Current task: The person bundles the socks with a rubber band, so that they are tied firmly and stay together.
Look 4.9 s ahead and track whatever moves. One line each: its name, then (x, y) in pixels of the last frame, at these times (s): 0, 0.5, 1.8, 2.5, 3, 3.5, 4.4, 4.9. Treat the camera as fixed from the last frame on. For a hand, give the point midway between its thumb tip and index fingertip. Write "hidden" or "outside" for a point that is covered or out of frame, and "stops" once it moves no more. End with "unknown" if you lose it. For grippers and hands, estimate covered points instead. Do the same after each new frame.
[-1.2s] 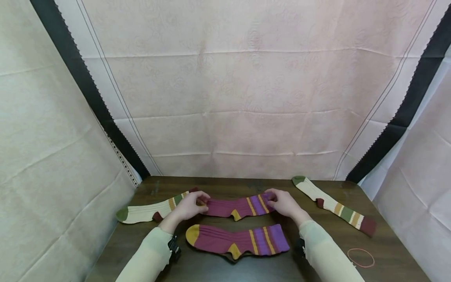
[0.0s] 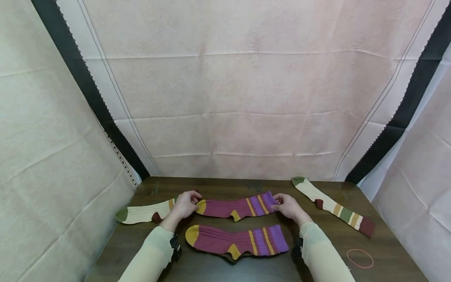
purple sock with yellow stripes: (236, 208) (235, 208) (236, 207) (234, 205) (235, 208) (236, 213) (238, 228) (238, 237)
left hand: (198, 203) (198, 204) (199, 199) (196, 193) (194, 194) (193, 199) (192, 211) (194, 217)
right hand: (270, 203) (271, 205) (272, 203) (274, 203) (277, 207) (281, 212) (284, 226) (285, 232)

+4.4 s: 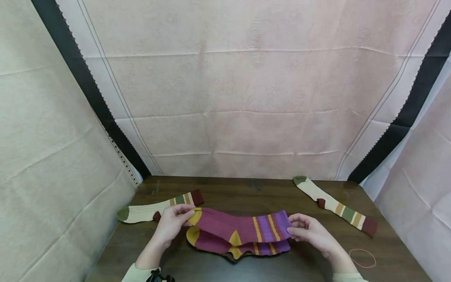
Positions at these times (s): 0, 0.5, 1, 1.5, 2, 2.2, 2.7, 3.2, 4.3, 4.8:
purple sock with yellow stripes: (239, 228) (239, 237) (238, 241) stops
left hand: (193, 210) (195, 216) (194, 224) (193, 229) (191, 231) (191, 231) (192, 231) (193, 231) (190, 220) (188, 205)
right hand: (286, 226) (287, 232) (281, 237) (280, 237) (282, 236) (282, 236) (281, 237) (282, 236) (284, 232) (283, 227)

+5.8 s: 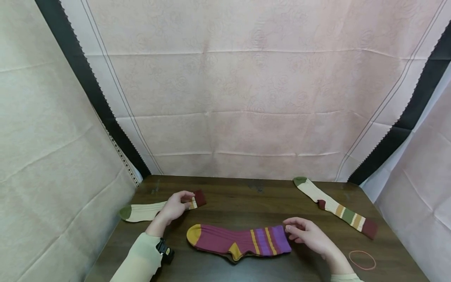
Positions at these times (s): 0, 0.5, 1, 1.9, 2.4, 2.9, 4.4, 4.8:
cream striped sock with green toe: (161, 208) (178, 208) (203, 210) (208, 210) (209, 211) (207, 211) (212, 212) (213, 212)
left hand: (190, 200) (210, 204) (233, 209) (238, 211) (237, 211) (236, 207) (174, 198) (176, 202)
right hand: (284, 226) (279, 220) (263, 214) (248, 209) (248, 209) (248, 208) (245, 212) (245, 213)

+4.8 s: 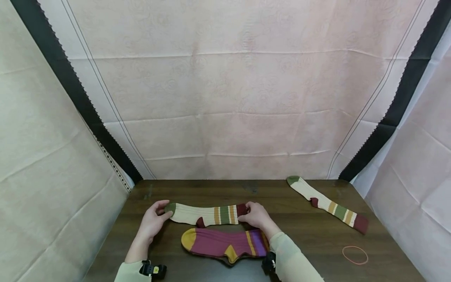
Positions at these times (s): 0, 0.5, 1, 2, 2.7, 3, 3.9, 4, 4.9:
cream striped sock with green toe: (207, 215) (207, 216) (207, 216) (207, 217) (208, 211) (209, 209) (218, 212) (219, 214) (228, 228)
left hand: (169, 206) (166, 206) (165, 209) (166, 208) (166, 202) (166, 199) (173, 199) (175, 200) (185, 211)
right hand: (240, 215) (240, 215) (242, 217) (240, 216) (244, 209) (244, 207) (259, 208) (261, 209) (270, 218)

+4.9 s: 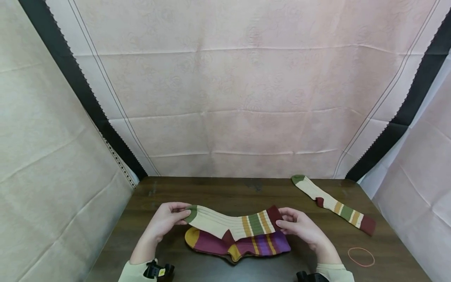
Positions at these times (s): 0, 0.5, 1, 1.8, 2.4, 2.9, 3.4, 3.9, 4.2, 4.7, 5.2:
cream striped sock with green toe: (232, 226) (237, 232) (238, 238) (237, 240) stops
left hand: (189, 209) (195, 214) (196, 219) (196, 225) (194, 230) (193, 232) (191, 232) (188, 233) (189, 232) (189, 221) (189, 211)
right hand: (274, 218) (280, 223) (282, 226) (280, 232) (281, 238) (281, 238) (282, 238) (283, 238) (283, 238) (282, 237) (290, 199)

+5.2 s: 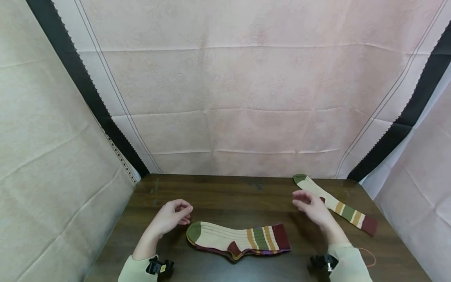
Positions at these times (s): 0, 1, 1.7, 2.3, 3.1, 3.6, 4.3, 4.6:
cream striped sock with green toe: (330, 201) (330, 201) (300, 203) (272, 206) (261, 207) stops
left hand: (190, 208) (188, 210) (195, 207) (206, 204) (218, 202) (221, 205) stops
right hand: (292, 198) (313, 193) (287, 204) (262, 209) (250, 212) (249, 213) (249, 213) (252, 209)

